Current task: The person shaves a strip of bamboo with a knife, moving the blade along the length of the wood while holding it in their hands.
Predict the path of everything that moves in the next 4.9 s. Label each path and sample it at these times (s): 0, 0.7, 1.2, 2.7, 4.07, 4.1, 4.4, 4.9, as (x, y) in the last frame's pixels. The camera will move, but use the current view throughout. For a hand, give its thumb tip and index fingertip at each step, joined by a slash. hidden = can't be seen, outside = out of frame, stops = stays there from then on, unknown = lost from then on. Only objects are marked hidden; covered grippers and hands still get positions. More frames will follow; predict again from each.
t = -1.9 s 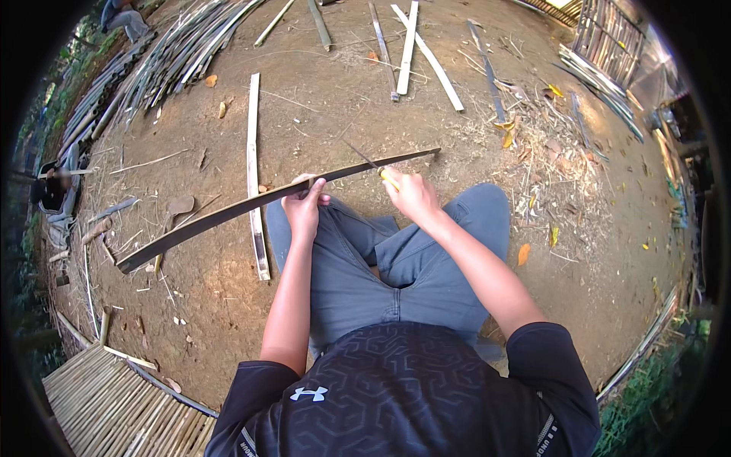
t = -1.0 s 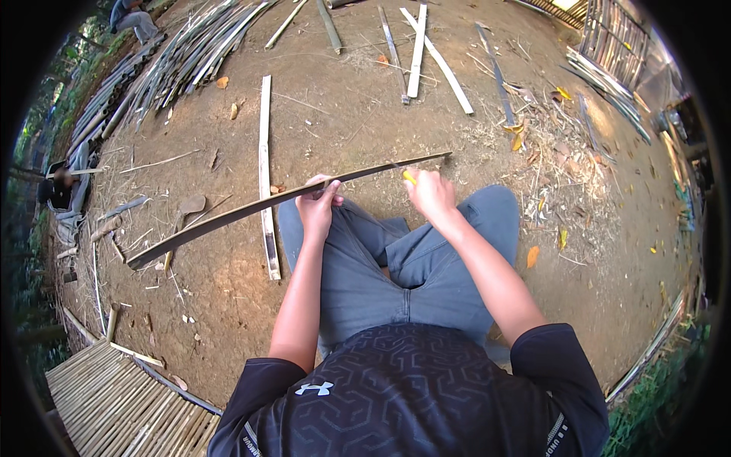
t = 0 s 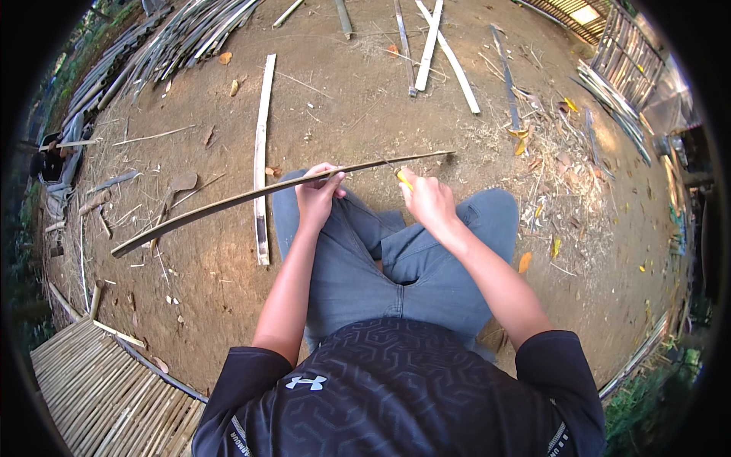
knife with yellow handle: (397, 173) (413, 167) (401, 170) (402, 164) (412, 163) (410, 163) (435, 162) (426, 166)
right hand: (404, 187)/(406, 173) (418, 181)/(422, 169) (413, 182)/(416, 168) (413, 174)/(414, 165) (425, 174)/(426, 167) (424, 176)/(424, 169) (446, 170)/(444, 166) (439, 176)/(436, 167)

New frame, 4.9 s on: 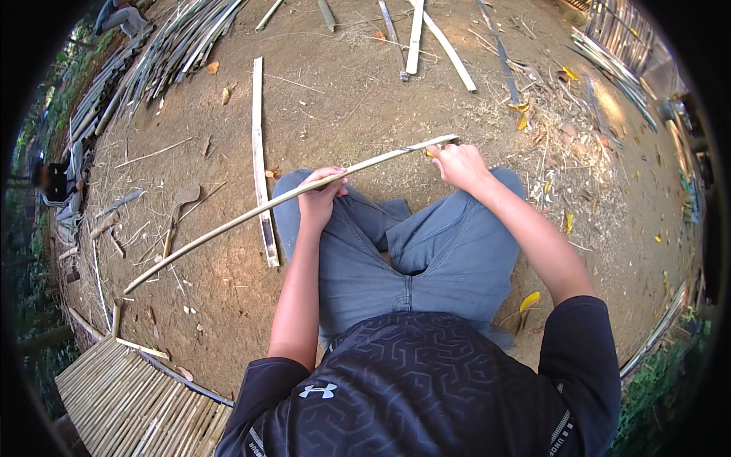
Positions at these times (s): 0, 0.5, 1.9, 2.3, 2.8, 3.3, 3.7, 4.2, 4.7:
knife with yellow handle: (425, 151) (398, 162) (431, 157) (411, 164) (429, 155) (412, 158) (393, 165) (435, 147) (444, 149)
left hand: (340, 178)/(340, 172) (341, 171)/(337, 164) (349, 180)/(349, 174) (345, 182)/(347, 177) (348, 180)/(348, 175) (345, 176)/(343, 169) (339, 167)/(335, 165) (338, 162)/(335, 169) (348, 173)/(344, 165)
right hand: (439, 159)/(436, 150) (415, 175)/(414, 165) (441, 167)/(439, 157) (425, 175)/(421, 164) (436, 166)/(434, 154) (426, 170)/(423, 159) (407, 180)/(407, 166) (439, 161)/(440, 152) (445, 157)/(446, 149)

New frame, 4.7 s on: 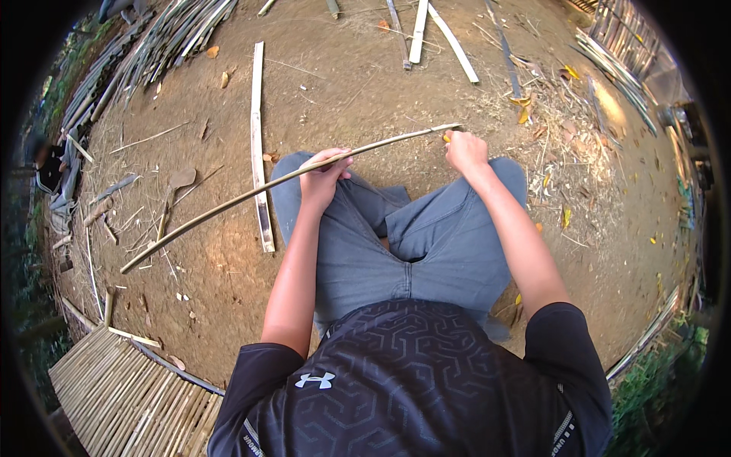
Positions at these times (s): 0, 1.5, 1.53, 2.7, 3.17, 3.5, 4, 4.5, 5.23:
long bamboo strip, dark outside and pale inside: (304, 170) (303, 162) (303, 161) (305, 163) (304, 165) (304, 165) (301, 158) (303, 160) (306, 154)
knife with yellow handle: (444, 137) (407, 155) (405, 154) (421, 150) (405, 157) (381, 165) (367, 159) (375, 158) (405, 147)
left hand: (348, 157)/(345, 149) (320, 143)/(331, 149) (319, 144)/(331, 149) (317, 144)/(330, 151) (317, 145)/(330, 144) (317, 144)/(331, 146) (314, 142)/(323, 146) stops
right hand: (446, 145)/(447, 138) (407, 161)/(416, 169) (405, 162)/(413, 169) (417, 154)/(423, 161) (406, 161)/(412, 169) (385, 173)/(391, 180) (369, 168)/(378, 174) (376, 169)/(386, 173) (398, 157)/(406, 162)

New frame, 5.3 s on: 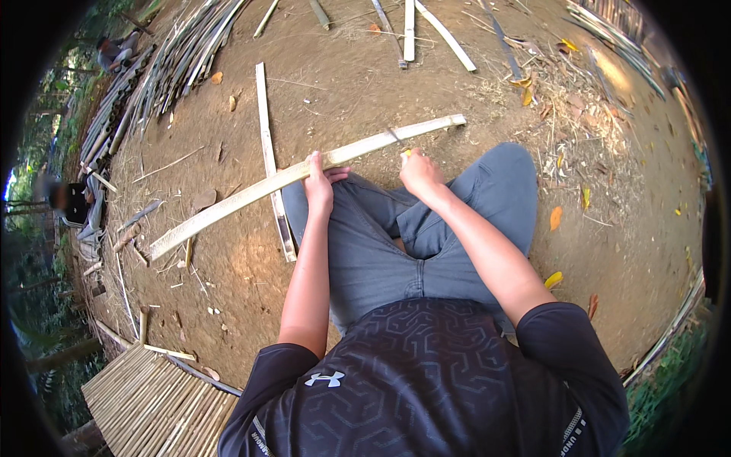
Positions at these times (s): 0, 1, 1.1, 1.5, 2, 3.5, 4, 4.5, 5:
knife with yellow handle: (403, 149) (434, 141) (408, 143) (397, 152) (433, 139) (412, 166) (418, 159) (373, 162) (381, 150)
right hand: (402, 157)/(412, 160) (430, 147)/(435, 153) (409, 149)/(417, 158) (400, 158)/(409, 166) (431, 143)/(438, 151) (417, 173)/(424, 180) (426, 162)/(434, 177) (379, 169)/(388, 176) (381, 162)/(388, 171)

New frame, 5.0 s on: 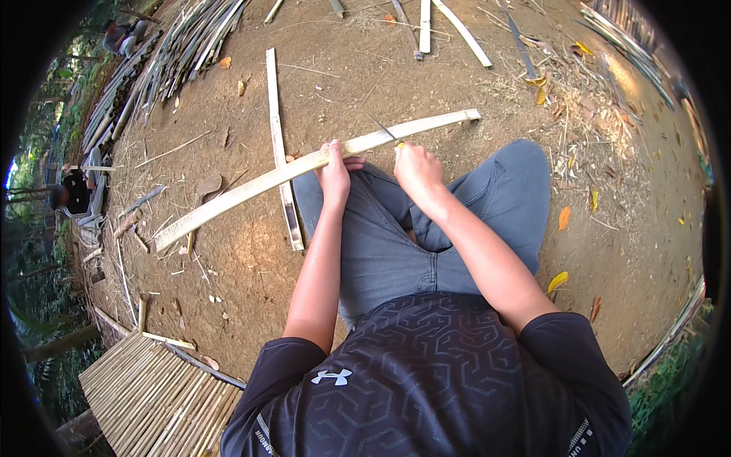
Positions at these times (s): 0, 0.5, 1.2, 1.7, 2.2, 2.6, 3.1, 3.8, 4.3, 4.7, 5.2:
knife with yellow handle: (396, 141) (407, 142) (377, 147) (399, 146) (414, 137) (431, 137) (455, 126) (449, 131) (458, 128) (422, 102) (419, 113)
left hand: (333, 140)/(342, 145) (334, 142)/(342, 149) (329, 140)/(336, 144) (332, 145)/(339, 150) (333, 141)/(341, 148) (332, 144)/(342, 150) (340, 143)/(348, 150) (345, 140)/(353, 149) (346, 139)/(354, 145) (348, 141)/(355, 151) (351, 140)/(359, 151)
right hand: (397, 152)/(403, 162) (407, 148)/(414, 159) (387, 158)/(392, 162) (400, 155)/(409, 164) (419, 149)/(422, 157) (432, 140)/(436, 146) (455, 128)/(460, 135) (451, 138)/(460, 140) (462, 131)/(458, 146) (421, 142)/(427, 121) (427, 147)/(425, 124)

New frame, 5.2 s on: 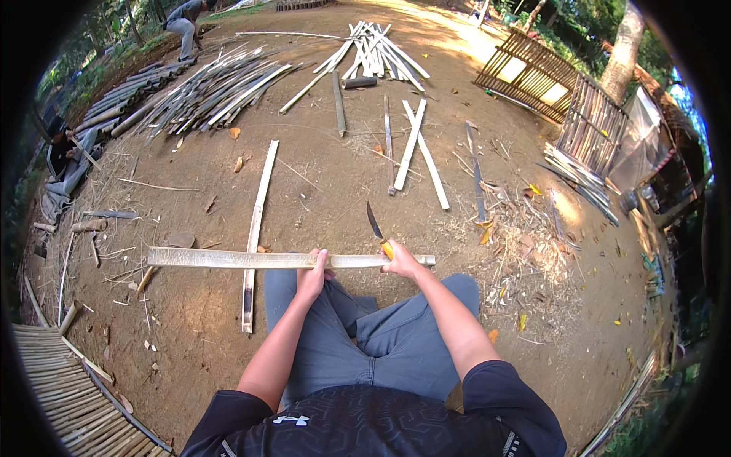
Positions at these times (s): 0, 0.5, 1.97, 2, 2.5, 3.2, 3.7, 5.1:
long bamboo strip, dark outside and pale inside: (304, 260) (315, 152) (377, 217) (377, 218) (357, 235) (357, 229) (360, 219) (382, 207)
knife with yellow handle: (382, 240) (410, 184) (397, 212) (397, 213) (399, 222) (389, 220) (395, 209) (414, 200)
left hand: (324, 250)/(328, 261) (334, 254)/(333, 248) (350, 274)/(343, 246) (350, 274)/(342, 245) (341, 260)/(334, 245) (341, 259)/(328, 248) (333, 255)/(319, 242) (315, 248)/(318, 248)
right hand: (382, 270)/(384, 250) (403, 215)/(409, 196) (368, 216)/(382, 215) (366, 216)/(381, 216) (376, 225)/(383, 229) (354, 220)/(361, 220) (362, 213)/(369, 211) (382, 204)/(390, 203)

